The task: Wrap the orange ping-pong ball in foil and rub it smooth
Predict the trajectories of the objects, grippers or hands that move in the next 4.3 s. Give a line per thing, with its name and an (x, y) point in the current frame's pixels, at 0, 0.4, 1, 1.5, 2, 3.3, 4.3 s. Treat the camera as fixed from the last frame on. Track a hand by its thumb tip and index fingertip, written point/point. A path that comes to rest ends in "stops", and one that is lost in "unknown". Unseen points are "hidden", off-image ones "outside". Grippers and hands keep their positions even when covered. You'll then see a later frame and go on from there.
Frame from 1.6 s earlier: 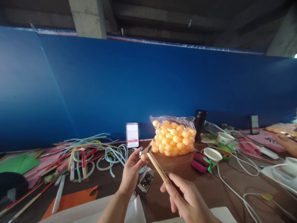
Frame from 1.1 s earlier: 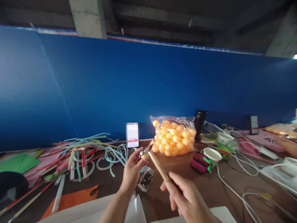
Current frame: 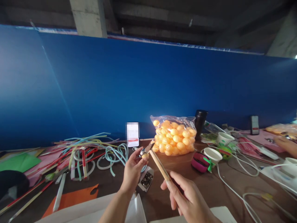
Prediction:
left hand: (147, 156)/(143, 148) (147, 156)/(143, 147) (147, 156)/(143, 148) (147, 156)/(143, 148) (146, 155)/(143, 147) (147, 156)/(143, 147) (139, 154)/(141, 147)

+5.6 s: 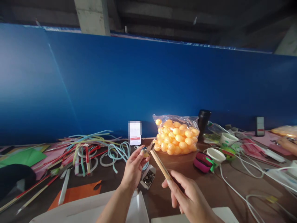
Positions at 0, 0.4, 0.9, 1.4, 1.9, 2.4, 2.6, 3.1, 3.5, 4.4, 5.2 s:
small hammer with wooden handle: (163, 170) (166, 167) (161, 172) (162, 170) (161, 171) (169, 165) (165, 169) (162, 171) stops
right hand: (167, 178)/(162, 179) (171, 177)/(166, 182) (165, 182)/(162, 186) (166, 179)/(161, 176) (165, 179)/(160, 177) (172, 176)/(167, 180) (169, 178)/(164, 180) (166, 180)/(160, 177) stops

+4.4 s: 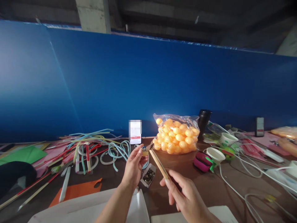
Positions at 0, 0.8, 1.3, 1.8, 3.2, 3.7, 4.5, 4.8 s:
right hand: (166, 177)/(161, 175) (165, 178)/(160, 176) (165, 177)/(159, 174) (169, 176)/(164, 181) (165, 178)/(159, 174) stops

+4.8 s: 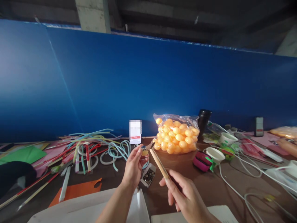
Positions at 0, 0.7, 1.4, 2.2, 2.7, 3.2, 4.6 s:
right hand: (165, 177)/(160, 176) (169, 176)/(164, 181) (165, 178)/(161, 182) (166, 177)/(161, 178) stops

